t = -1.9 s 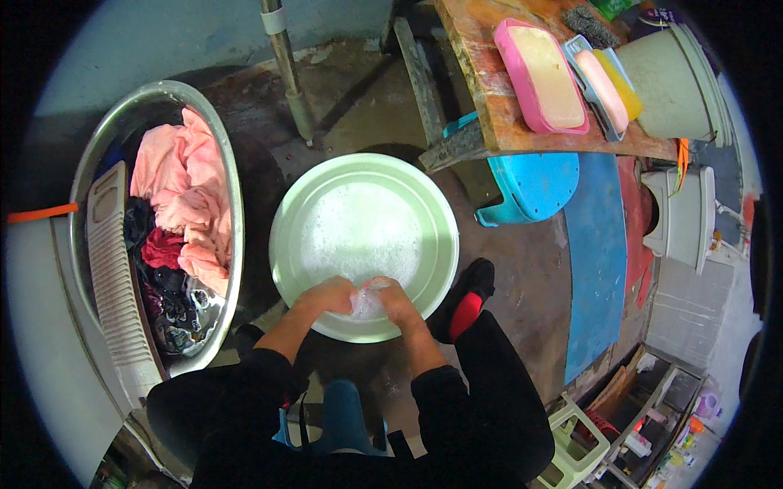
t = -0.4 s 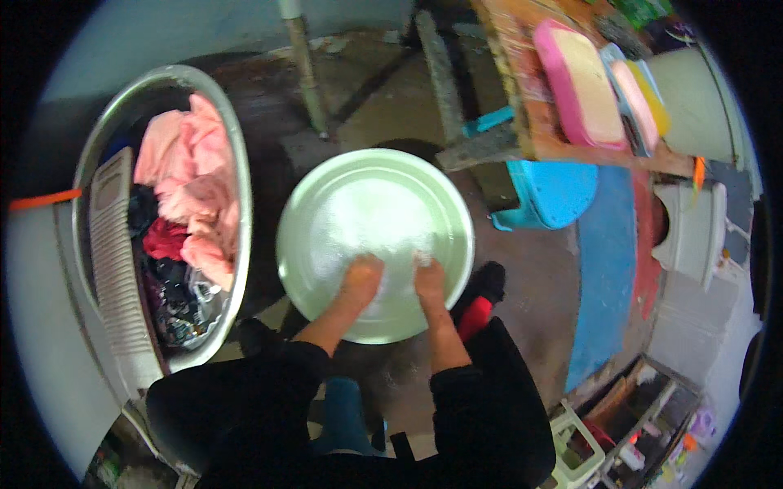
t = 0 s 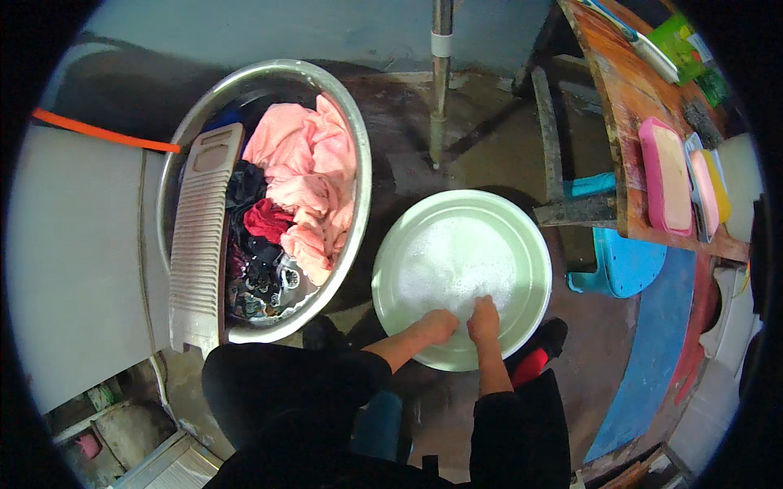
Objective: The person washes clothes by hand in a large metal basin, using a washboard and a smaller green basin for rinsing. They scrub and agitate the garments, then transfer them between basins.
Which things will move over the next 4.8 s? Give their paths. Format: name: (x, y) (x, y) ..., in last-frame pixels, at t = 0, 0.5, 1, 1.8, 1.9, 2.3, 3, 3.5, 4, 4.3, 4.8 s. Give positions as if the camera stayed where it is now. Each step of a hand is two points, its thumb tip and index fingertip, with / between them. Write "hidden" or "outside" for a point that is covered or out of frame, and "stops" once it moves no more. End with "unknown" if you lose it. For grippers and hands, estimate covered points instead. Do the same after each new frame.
pink garment: (306, 177) (306, 177) (306, 177) (306, 177) (306, 177) (306, 177) (306, 177) (306, 177) (306, 177) (306, 177) (299, 160)
small clear plastic bag: (482, 301) (464, 315) (490, 307) (448, 317) (446, 319) (442, 328) (470, 321) (492, 311) (496, 310) (500, 309) (476, 326)
left hand: (446, 332)/(446, 333) (450, 309)/(455, 306) (442, 267)/(453, 248) (430, 313)/(427, 312) (428, 317)/(426, 316) (426, 329)/(428, 328) (460, 308)/(471, 304) (462, 302)/(465, 295) (453, 330)/(460, 325) (459, 299)/(470, 286) (337, 189)/(342, 175)
right hand: (478, 314)/(476, 308) (459, 317)/(455, 315) (485, 299)/(480, 296) (446, 325)/(443, 322) (447, 328)/(443, 324) (442, 332)/(438, 325) (460, 327)/(462, 318) (487, 306)/(488, 299) (488, 306)/(489, 301) (487, 313)/(494, 297) (464, 330)/(473, 308)

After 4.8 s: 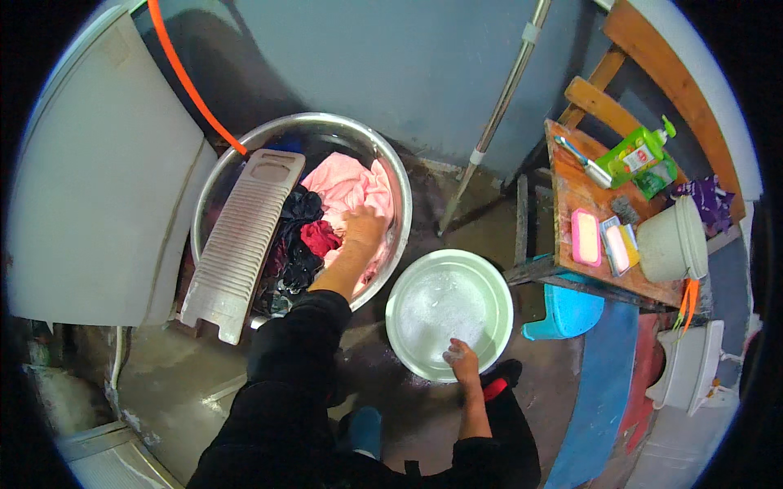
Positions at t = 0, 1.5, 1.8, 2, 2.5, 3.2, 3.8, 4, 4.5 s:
pink garment: (352, 202) (373, 221) (343, 188) (346, 152) (434, 267) (390, 274) (384, 260) (376, 256) (413, 266)
small clear plastic bag: (454, 353) hidden (349, 215) (382, 194) (642, 334) hidden hidden hidden hidden
left hand: (378, 230)/(383, 222) (349, 254)/(352, 212) (364, 197)/(346, 166) (361, 170)/(353, 150) (498, 279)/(513, 257) (329, 287)/(349, 265) (343, 280)/(358, 263) (362, 280)/(381, 255) (507, 327)/(513, 307)
right hand: (444, 355)/(453, 340) (374, 214)/(377, 195) (341, 167)/(345, 147) (385, 153)/(393, 107) (638, 301)/(663, 260) (481, 335)/(488, 336) (370, 282)/(373, 272) (392, 279)/(396, 268) (522, 332)/(527, 319)

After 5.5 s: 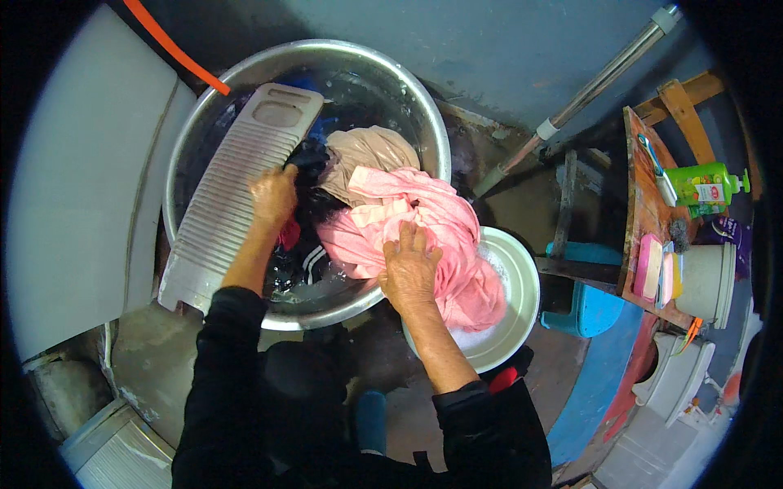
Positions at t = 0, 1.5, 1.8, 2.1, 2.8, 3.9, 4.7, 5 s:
pink garment: (422, 244) (418, 263) (423, 299) (423, 299) (407, 267) (472, 305) (462, 300) (468, 300)
beige garment: (365, 155) (391, 171) (434, 224) (527, 266) (488, 294) (540, 299) stops
left hand: (293, 186)/(296, 179) (418, 176)/(419, 178) (464, 262)/(479, 241) (414, 232)/(413, 225) (332, 220)/(340, 210) (488, 304)/(516, 289) (457, 243)/(468, 235) (505, 329)/(517, 319)
right hand: (387, 271)/(392, 247) (442, 266)/(462, 233) (458, 236)/(475, 214) (573, 309)/(597, 267) (482, 301)/(506, 268) (511, 337)/(525, 324) (463, 333)/(484, 310) (500, 333)/(509, 318)

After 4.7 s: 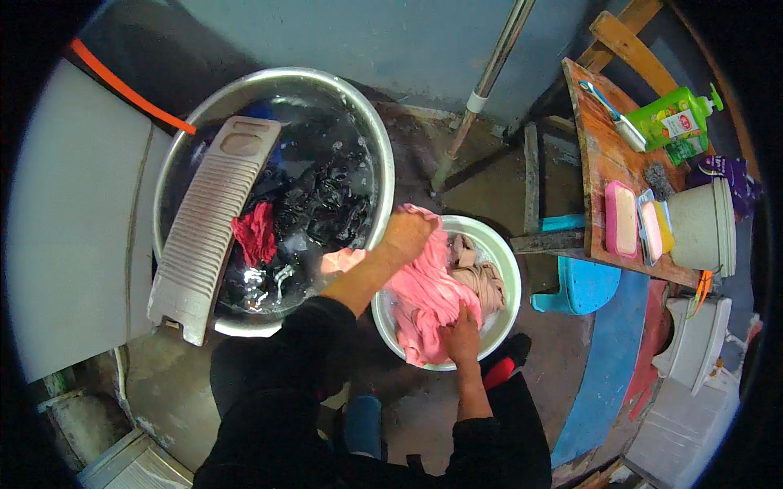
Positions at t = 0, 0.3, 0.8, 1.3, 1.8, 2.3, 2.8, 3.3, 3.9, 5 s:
pink garment: (428, 291) (434, 290) (431, 297) (446, 301) (457, 296) (451, 300) (457, 306) (454, 295) (445, 285) (449, 287)
left hand: (417, 235)/(428, 226) (479, 315)/(491, 303) (387, 262)/(389, 252) (411, 280)/(418, 266) (455, 314)/(462, 285) (436, 280)/(415, 273) (447, 289)/(438, 268) (453, 292)/(450, 278) (461, 325)/(465, 313) (234, 271)/(233, 267)
right hand: (444, 326)/(463, 300) (481, 321)/(490, 304) (453, 301)/(460, 280) (477, 309)/(485, 292) (474, 317)/(479, 303) (477, 316)/(482, 301) (475, 312)/(472, 306) (485, 326)/(481, 322) (472, 311)/(460, 311) (470, 336)/(475, 332)

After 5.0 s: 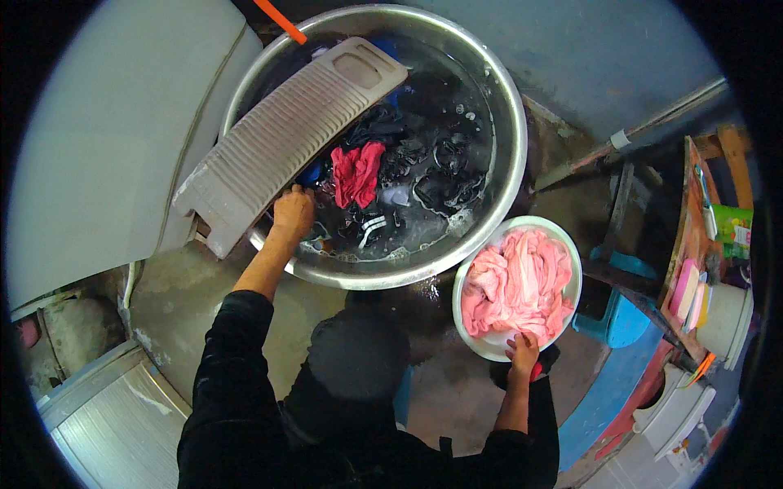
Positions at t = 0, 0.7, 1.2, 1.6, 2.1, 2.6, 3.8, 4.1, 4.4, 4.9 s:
multicolored patterned garment: hidden (328, 219) (341, 240) (322, 230) (337, 230) (339, 228) (336, 229) (349, 232) (353, 234) (401, 206)
maroon cloth: hidden (349, 186) (349, 186) hidden hidden hidden hidden hidden (402, 247) (436, 223)
red cloth: (356, 174) (373, 159) stops
left hand: (309, 203)/(308, 198) (412, 186)/(406, 184) (367, 228)/(365, 210) (347, 233)/(345, 231) (374, 236)/(371, 227) (386, 234)/(385, 227) (381, 243)/(379, 239) (381, 244)/(394, 241) (385, 255)/(404, 250) (438, 195)/(444, 183)
right hand: (518, 335)/(521, 332) (508, 333)/(512, 327) (506, 332)/(510, 327) (502, 331)/(506, 326) (497, 344)/(499, 338) (504, 327)/(508, 321) (448, 254)/(442, 247) (481, 268)/(472, 259) (483, 291)/(477, 286) (482, 280)/(479, 272)

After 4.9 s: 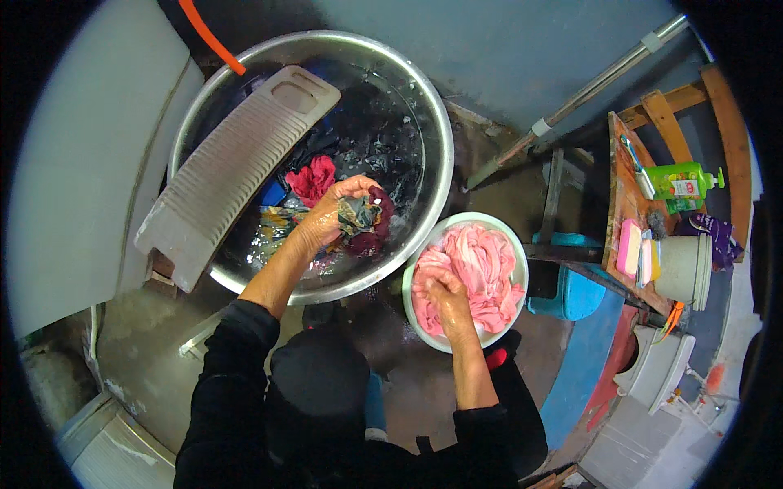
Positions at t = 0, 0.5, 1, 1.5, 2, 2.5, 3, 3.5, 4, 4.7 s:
multicolored patterned garment: (343, 219) (337, 228) (322, 228) (313, 227) (293, 243) (282, 245) (328, 253) (376, 181) stops
maroon cloth: (373, 224) (405, 213) (397, 211) stops
left hand: (375, 204)/(379, 192) (398, 230)/(408, 205) (356, 202)/(362, 190) (319, 210)/(323, 197) (294, 238)/(304, 227) (303, 249)/(287, 237) (341, 243)/(340, 234) (315, 181)/(313, 179) (286, 254)/(277, 238) (355, 244)/(356, 231)
right hand: (428, 277)/(424, 271) (411, 220)/(416, 218) (436, 300)/(433, 303) (436, 323)/(438, 325) (460, 326)/(466, 317) (454, 321)/(462, 311) (458, 327)/(469, 316) (451, 325)/(460, 313) (449, 326)/(459, 315) (443, 327)/(455, 311)

